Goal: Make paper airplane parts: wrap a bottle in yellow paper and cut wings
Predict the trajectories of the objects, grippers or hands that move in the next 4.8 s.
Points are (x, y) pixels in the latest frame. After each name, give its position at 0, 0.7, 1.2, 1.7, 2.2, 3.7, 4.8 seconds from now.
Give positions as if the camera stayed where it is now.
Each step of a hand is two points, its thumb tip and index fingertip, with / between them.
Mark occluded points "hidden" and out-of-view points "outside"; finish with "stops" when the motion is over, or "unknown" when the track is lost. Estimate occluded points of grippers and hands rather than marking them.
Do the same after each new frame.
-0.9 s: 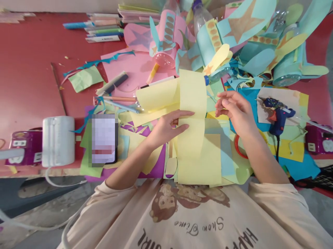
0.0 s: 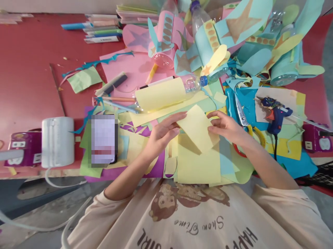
folded yellow paper strip: (198, 129) (201, 140) (196, 123) stops
white marker pen: (161, 81) (161, 81) (161, 81) (161, 81) (161, 81) (212, 128) (220, 113)
black marker cap: (144, 86) (144, 86) (144, 86) (144, 86) hidden (189, 129) (168, 107)
left hand: (179, 128)/(186, 116) (201, 164)/(206, 153) (203, 165)/(205, 144) (203, 163)/(204, 151) (153, 85)/(147, 82) (193, 129)/(197, 125) (202, 151)/(213, 139)
right hand: (206, 128)/(205, 121) (197, 124)/(201, 132) (200, 133)/(191, 133) (195, 133)/(188, 126) (194, 141)/(189, 126) (208, 127)/(199, 115) (220, 111)/(210, 103)

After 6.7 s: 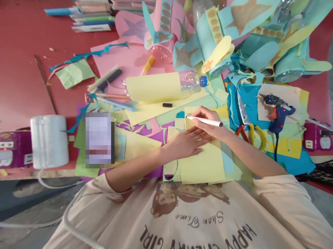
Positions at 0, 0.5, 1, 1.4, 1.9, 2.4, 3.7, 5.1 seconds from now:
white marker pen: (206, 121) (204, 123) (203, 122) (206, 120) (209, 117) (211, 115) (219, 111) (230, 106)
right hand: (192, 121)/(195, 121) (189, 122)/(193, 123) (190, 121)/(194, 123) (192, 118)/(197, 120) (195, 114)/(200, 117) (197, 113)/(202, 115) (209, 110)/(214, 114) (215, 107)/(224, 114)

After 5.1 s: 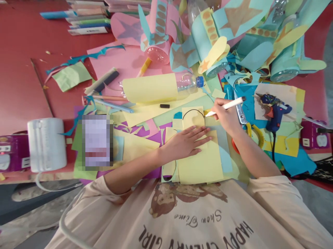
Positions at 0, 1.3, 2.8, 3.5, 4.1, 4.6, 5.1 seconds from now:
white marker pen: (226, 106) (216, 105) (207, 123) (208, 120) (175, 105) stops
black marker cap: (164, 106) (180, 111) (187, 137) (188, 133) (156, 106) stops
plastic bottle wrapped in yellow paper: (161, 87) (161, 87) (161, 87) (161, 87) (161, 77) (161, 87) (161, 87)
left hand: (201, 149)/(211, 138) (177, 114)/(177, 111) (183, 147)/(197, 130) (185, 139)/(195, 127) (164, 105)/(169, 96) (191, 138)/(194, 134) (179, 116)/(176, 95)
right hand: (212, 107)/(221, 114) (215, 98)/(214, 104) (202, 122)/(204, 127) (202, 119)/(203, 124) (201, 113)/(198, 109) (200, 115)/(201, 111) (209, 106)/(211, 103)

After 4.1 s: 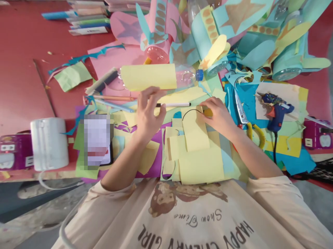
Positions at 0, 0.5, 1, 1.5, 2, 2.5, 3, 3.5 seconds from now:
folded yellow paper strip: (196, 129) (196, 128) (198, 123) (197, 126) (197, 122) (192, 133) (190, 131) (187, 130)
plastic bottle wrapped in yellow paper: (160, 77) (161, 87) stops
left hand: (163, 105)/(169, 96) (191, 138)/(194, 134) (178, 116)/(176, 95) (194, 126)/(198, 126) (199, 140)/(206, 132) (192, 130)/(205, 127) (193, 128)/(205, 126) (192, 126)/(202, 125)
right hand: (201, 113)/(198, 108) (200, 114)/(201, 111) (209, 106)/(211, 103) (206, 105)/(209, 99) (208, 102)/(210, 99) (202, 108)/(204, 108) (204, 109)/(202, 101) (242, 135)/(250, 119)

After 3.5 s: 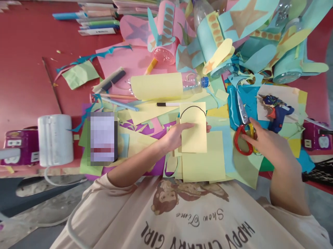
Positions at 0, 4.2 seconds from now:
left hand: (196, 124)/(206, 124) (194, 126)/(190, 124)

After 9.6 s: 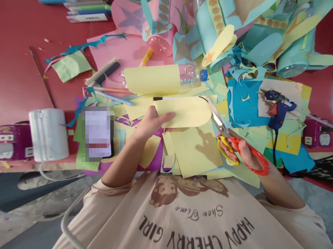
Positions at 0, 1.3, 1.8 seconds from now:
left hand: (176, 114)/(175, 109) (172, 113)/(172, 111) (175, 116)/(172, 117)

